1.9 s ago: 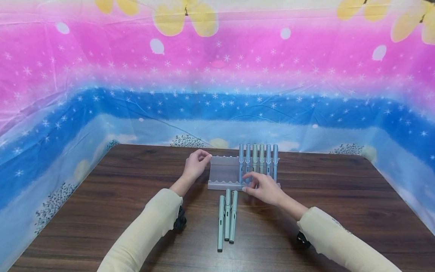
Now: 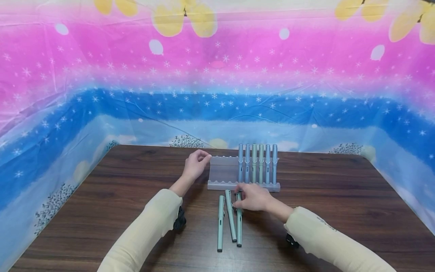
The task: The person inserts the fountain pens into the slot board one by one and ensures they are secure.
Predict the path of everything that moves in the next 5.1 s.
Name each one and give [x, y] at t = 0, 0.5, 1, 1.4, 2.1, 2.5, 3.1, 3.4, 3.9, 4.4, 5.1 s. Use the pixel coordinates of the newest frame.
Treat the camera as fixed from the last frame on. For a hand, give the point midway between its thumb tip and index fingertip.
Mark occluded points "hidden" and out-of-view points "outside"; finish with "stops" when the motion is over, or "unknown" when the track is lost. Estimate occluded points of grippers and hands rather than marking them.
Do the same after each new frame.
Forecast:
pale green fountain pen: [239, 219] [244, 220] [245, 209] [244, 201] [243, 182] [242, 172] [240, 162] [239, 162] [238, 164] [235, 164] [234, 163]
right hand: [229, 196] [232, 193] [235, 181] [236, 174] [237, 158] [236, 150] [237, 141] [236, 143] [234, 147] [230, 148] [229, 150]

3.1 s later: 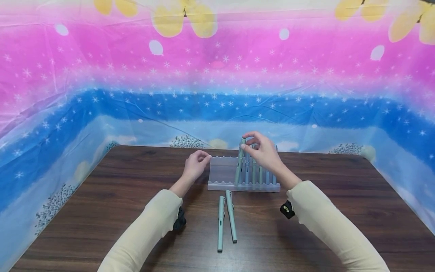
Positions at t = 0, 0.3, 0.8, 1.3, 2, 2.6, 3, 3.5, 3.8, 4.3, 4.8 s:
right hand: [237, 142] [236, 143] [234, 147] [230, 149] [229, 151] [230, 150] [229, 150] [229, 149] [232, 149] [234, 168] [230, 183]

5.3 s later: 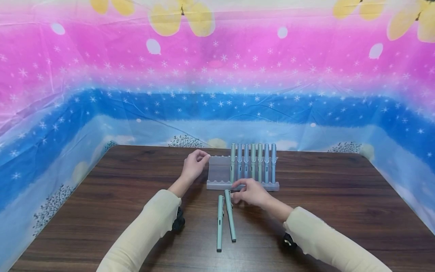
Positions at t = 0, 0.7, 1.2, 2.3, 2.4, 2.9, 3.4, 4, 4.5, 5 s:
pale green fountain pen: [230, 215] [233, 217] [245, 219] [245, 223] [245, 223] [245, 215] [244, 200] [240, 181] [239, 166] [234, 160]
right hand: [227, 189] [226, 193] [229, 194] [227, 199] [227, 199] [228, 188] [229, 175] [229, 158] [230, 145] [227, 139]

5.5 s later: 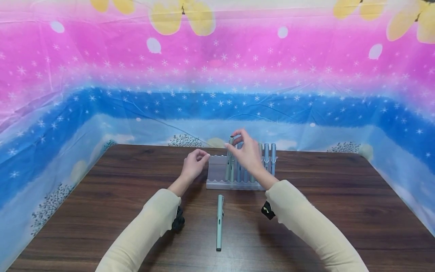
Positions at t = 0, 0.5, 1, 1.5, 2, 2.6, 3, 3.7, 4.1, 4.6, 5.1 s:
right hand: [224, 140] [222, 145] [221, 147] [222, 149] [222, 148] [221, 148] [222, 148] [226, 160] [227, 171] [224, 182] [220, 189]

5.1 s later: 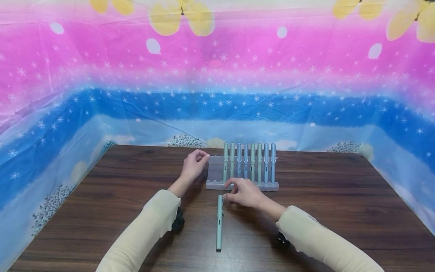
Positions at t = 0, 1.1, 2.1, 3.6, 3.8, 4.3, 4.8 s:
pale green fountain pen: [220, 223] [219, 224] [223, 225] [223, 227] [225, 228] [229, 228] [233, 216]
right hand: [220, 189] [218, 195] [217, 196] [215, 200] [213, 200] [214, 202] [217, 188]

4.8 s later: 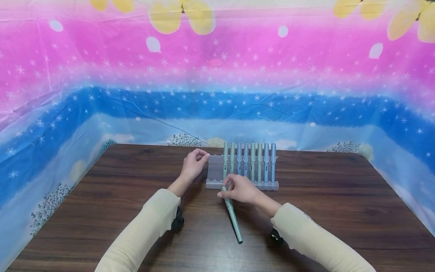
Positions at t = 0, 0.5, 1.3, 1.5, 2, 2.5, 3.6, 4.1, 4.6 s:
pale green fountain pen: [232, 215] [233, 196] [227, 168] [226, 163] [222, 159] [220, 161] stops
right hand: [217, 188] [223, 168] [221, 145] [220, 141] [216, 137] [215, 142] [214, 148] stops

